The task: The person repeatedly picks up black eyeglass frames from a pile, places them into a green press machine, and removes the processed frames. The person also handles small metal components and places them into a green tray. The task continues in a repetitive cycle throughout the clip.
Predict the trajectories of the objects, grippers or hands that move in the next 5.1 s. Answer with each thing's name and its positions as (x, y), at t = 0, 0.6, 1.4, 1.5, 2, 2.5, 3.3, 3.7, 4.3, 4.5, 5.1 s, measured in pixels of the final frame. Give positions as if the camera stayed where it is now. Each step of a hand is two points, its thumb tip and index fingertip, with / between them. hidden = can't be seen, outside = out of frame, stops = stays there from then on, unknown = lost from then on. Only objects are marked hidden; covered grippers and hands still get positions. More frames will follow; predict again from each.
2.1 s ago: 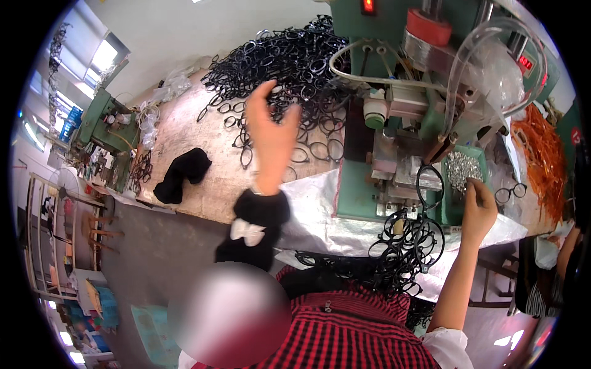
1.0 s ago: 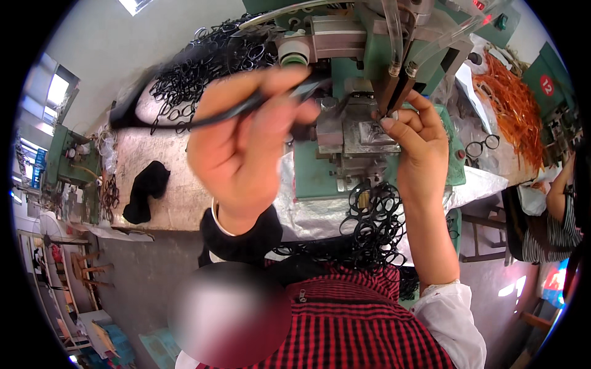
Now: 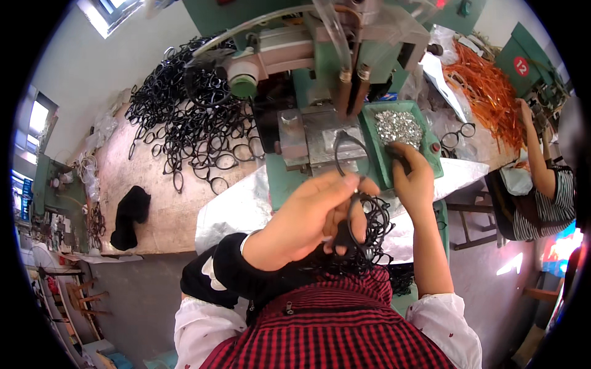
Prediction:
black eyeglass frame: (352, 189) (365, 182) (365, 182) (365, 182) (365, 182) hidden hidden hidden hidden hidden hidden
black eyeglass frame: hidden hidden hidden (209, 151) (228, 163) (238, 120) (371, 180) (371, 180) (371, 180) (371, 180) hidden
dark maroon eyeglass frame: hidden hidden hidden hidden hidden hidden hidden hidden (168, 148) (197, 147) (221, 121)
left hand: (348, 174)/(371, 194) (329, 203)/(343, 210) (207, 147)/(200, 128) (210, 154)/(206, 142) (218, 153)/(217, 152) (268, 137)/(266, 125) (264, 194)/(247, 184) (196, 152)/(191, 158) (184, 150)/(179, 150) (208, 147)/(201, 142) (254, 125)/(270, 104)
right hand: (401, 160)/(396, 142) (407, 150)/(410, 150) (406, 142)/(405, 135) (411, 154)/(412, 147) (359, 123)/(374, 94) (356, 148)/(368, 100) (400, 140)/(404, 139) (407, 128)/(407, 126) (416, 153)/(416, 145) (370, 124)/(376, 107) (359, 145)/(365, 106)

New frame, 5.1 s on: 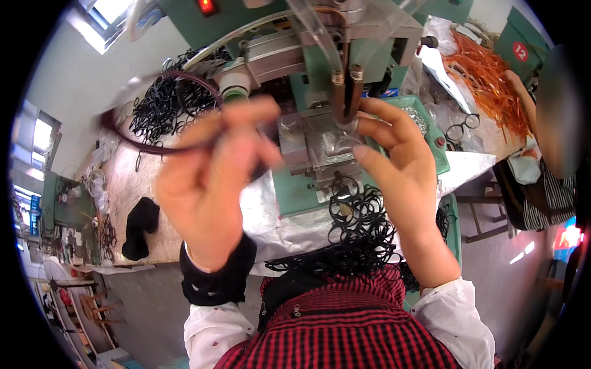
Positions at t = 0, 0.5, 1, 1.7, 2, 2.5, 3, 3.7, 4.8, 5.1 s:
dark maroon eyeglass frame: (217, 134) (355, 191) (359, 192) (359, 192) (359, 192) hidden hidden hidden hidden hidden
black eyeglass frame: hidden hidden hidden (200, 164) (226, 160) (190, 84) (364, 183) (373, 183) (373, 183) hidden
black eyeglass frame: hidden hidden hidden hidden hidden hidden hidden (211, 185) (195, 174) (212, 167)
left hand: (252, 135)/(267, 112) (351, 172)/(379, 187) (320, 235)/(326, 232) (205, 157)/(201, 151) (220, 152)/(227, 150) (209, 102)/(215, 78) (360, 172)/(375, 186) (214, 186)/(211, 184) (193, 167)/(202, 161) (212, 149)/(221, 145)
right hand: (364, 147)/(367, 107) (427, 144)/(423, 133) (419, 148)/(420, 146) (432, 166)/(432, 159) (363, 129)/(373, 99) (354, 145)/(362, 96) (424, 150)/(430, 134) (407, 128)/(406, 119) (364, 126)/(379, 89) (357, 140)/(368, 94)

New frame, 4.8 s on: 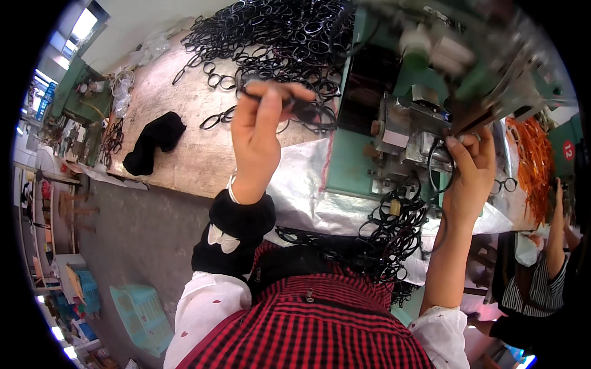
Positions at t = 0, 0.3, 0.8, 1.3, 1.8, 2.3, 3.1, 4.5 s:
black eyeglass frame: (284, 101) (286, 106) (442, 201) (447, 203) (439, 195) (439, 195) (439, 195) hidden
black eyeglass frame: hidden hidden hidden hidden hidden (298, 77) (335, 78) (441, 200)
left hand: (280, 94)/(292, 93) (294, 87)/(301, 89) (435, 233)/(454, 235) (431, 217)/(448, 214) (306, 103)/(299, 99) (305, 79)/(300, 81) (345, 76)/(336, 62) (348, 125)/(325, 90)
right hand: (453, 143)/(473, 120) (454, 154)/(471, 119) (461, 174)/(463, 174) (482, 167)/(484, 161) (476, 180)/(478, 173) (466, 163)/(470, 155) (452, 140)/(470, 118) (488, 172)/(489, 166)

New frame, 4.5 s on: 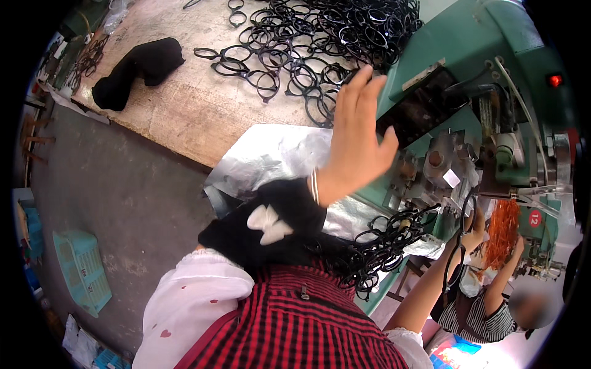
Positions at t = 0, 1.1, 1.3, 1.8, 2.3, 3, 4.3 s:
black eyeglass frame: hidden (317, 81) (320, 47) (404, 133) (427, 218) (427, 219) hidden
left hand: (392, 133)/(390, 91) (325, 85)/(337, 86) (367, 55)/(367, 54) (496, 207)/(508, 208) (441, 247)/(450, 249) (328, 69)/(307, 59) (544, 159)/(546, 144)
right hand: (471, 211)/(473, 206) (471, 188)/(482, 177) (470, 189)/(485, 175) (472, 206)/(487, 185) (458, 200)/(460, 199) (465, 200)/(468, 194) (481, 192)/(493, 174)

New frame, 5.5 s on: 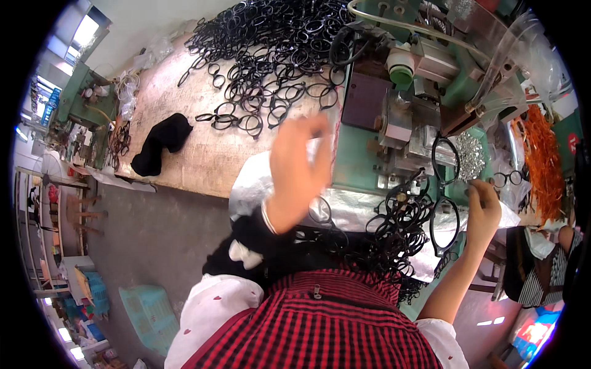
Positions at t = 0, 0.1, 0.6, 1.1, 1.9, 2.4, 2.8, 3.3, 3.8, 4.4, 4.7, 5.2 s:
black eyeglass frame: hidden hidden (290, 127) (303, 134) (438, 75) (438, 189) (442, 191) (442, 191) (442, 191) hidden hidden hidden
black eyeglass frame: hidden hidden hidden hidden hidden hidden hidden hidden (265, 109) (356, 67) (408, 98) (445, 192)
left hand: (329, 139)/(329, 129) (311, 116)/(306, 108) (292, 122)/(295, 113) (301, 107)/(311, 112) (448, 98)/(447, 80) (441, 171)/(447, 190) (409, 177)/(417, 185) (354, 64)/(323, 41) (275, 105)/(272, 98) (355, 57)/(353, 26) (415, 108)/(426, 81) (429, 202)/(439, 197)
right hand: (474, 184)/(473, 179) (469, 178)/(469, 173) (471, 179)/(474, 174) (452, 133)/(465, 112) (458, 152)/(475, 125) (477, 161)/(479, 156) (462, 155)/(466, 152) (483, 157)/(479, 151) (470, 178)/(474, 170) (450, 131)/(466, 106) (453, 153)/(467, 118) (470, 162)/(473, 158)

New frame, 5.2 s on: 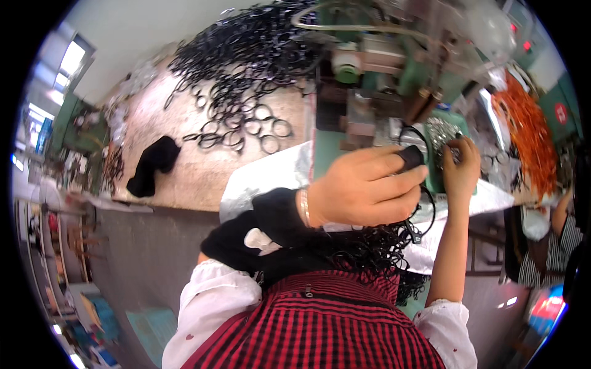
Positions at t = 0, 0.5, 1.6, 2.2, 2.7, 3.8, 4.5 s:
black eyeglass frame: hidden hidden (254, 129) (336, 47) (414, 178) stops
left hand: (402, 192)/(410, 186) (315, 137)/(284, 97) (248, 104)/(254, 107) (310, 32)/(315, 21) (401, 193)/(408, 195) (282, 75)/(252, 51) (274, 135)/(279, 121)
right hand: (450, 149)/(453, 145) (456, 149)/(456, 144) (422, 124)/(432, 101) (413, 117)/(421, 88) (455, 177)/(462, 167) (451, 146)/(452, 141) (450, 168)/(451, 158)

